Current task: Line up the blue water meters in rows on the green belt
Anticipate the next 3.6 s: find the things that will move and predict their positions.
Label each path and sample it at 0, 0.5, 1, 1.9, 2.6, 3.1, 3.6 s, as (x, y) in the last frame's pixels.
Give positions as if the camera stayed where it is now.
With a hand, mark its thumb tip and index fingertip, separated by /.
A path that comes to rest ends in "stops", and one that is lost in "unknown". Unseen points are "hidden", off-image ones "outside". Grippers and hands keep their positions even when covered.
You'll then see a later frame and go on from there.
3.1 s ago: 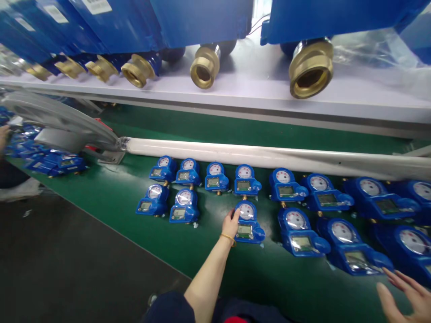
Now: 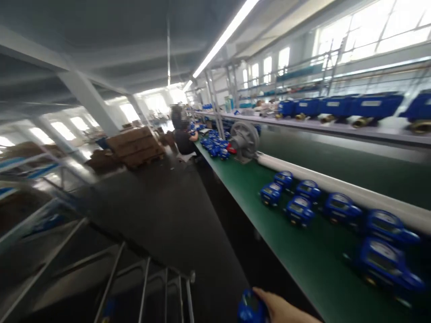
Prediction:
blue water meter: (251, 308) (310, 260) (324, 242) (331, 224) (335, 222) stops
blue water meter: hidden (260, 254) (253, 223) (260, 213) (260, 213) (260, 218) (292, 231)
right hand: outside/(249, 288) (332, 284)/(318, 240) (324, 234)/(306, 228) (320, 227)/(345, 225) (324, 225)/(350, 222) (311, 221)/(333, 210) (302, 252)/(302, 223)

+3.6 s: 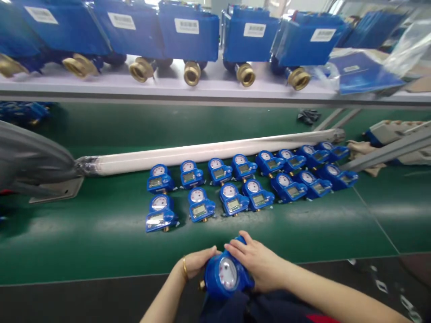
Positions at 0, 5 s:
blue water meter: (228, 272) (317, 223)
right hand: (251, 287)/(225, 247) (301, 321)/(258, 280)

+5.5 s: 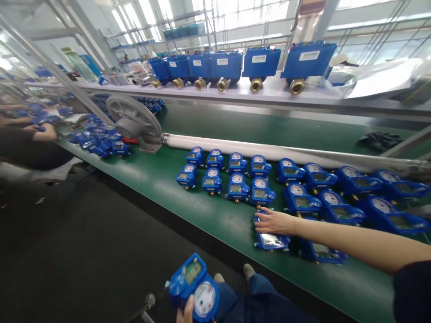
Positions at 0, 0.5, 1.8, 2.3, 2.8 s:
blue water meter: (271, 233) (264, 226) (259, 222) (263, 227) (263, 227)
blue water meter: hidden (202, 229) (213, 215) (203, 217) (208, 210)
right hand: (269, 229)/(255, 235) (262, 239)/(269, 218) (251, 228)/(270, 214) (214, 233)/(213, 205) (207, 217)/(218, 206)

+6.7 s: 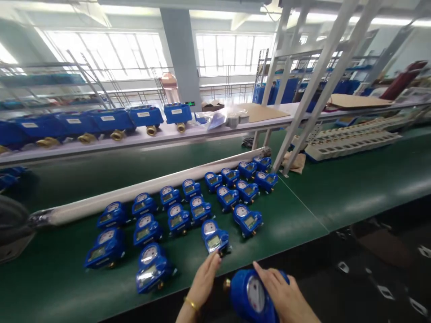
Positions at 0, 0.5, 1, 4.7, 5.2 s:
blue water meter: (256, 294) (285, 211) (288, 215) hidden hidden
blue water meter: (247, 190) (247, 190) (250, 190) outside outside
left hand: (217, 256)/(222, 254) (231, 242)/(231, 248) (244, 195)/(256, 182) unknown
right hand: (272, 297)/(256, 265) (286, 215)/(286, 199) (290, 220)/(289, 203) unknown

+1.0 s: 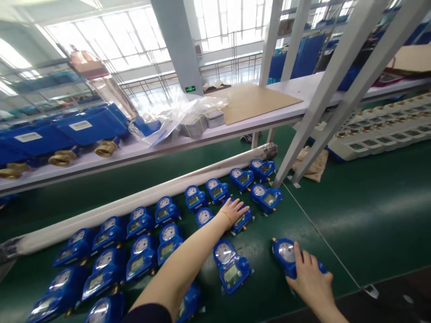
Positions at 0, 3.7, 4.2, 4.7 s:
blue water meter: (240, 217) hidden outside hidden

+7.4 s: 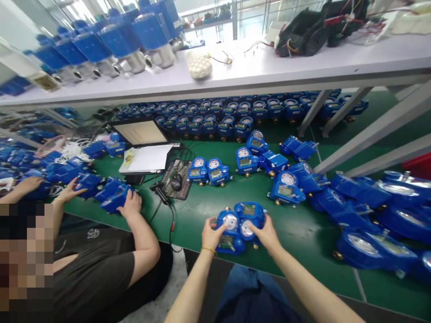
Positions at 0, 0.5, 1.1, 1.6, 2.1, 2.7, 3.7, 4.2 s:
blue water meter: (229, 231) (194, 204) stops
blue water meter: (250, 222) (213, 198) stops
blue water meter: (364, 249) (364, 249) (372, 237) (335, 253) (241, 198) (240, 190) (244, 196) (244, 196)
blue water meter: (403, 254) (403, 254) outside (430, 279) (289, 238) (254, 205) stops
left hand: (226, 225)/(215, 219) (191, 197)/(181, 195) (396, 258)/(360, 225) (371, 295)/(328, 252) (253, 205)/(236, 202) (260, 207)/(240, 194) unknown
right hand: (249, 223)/(262, 212) (223, 204)/(232, 195) outside outside/(422, 255) (290, 237)/(276, 236) (324, 226)/(316, 207) unknown

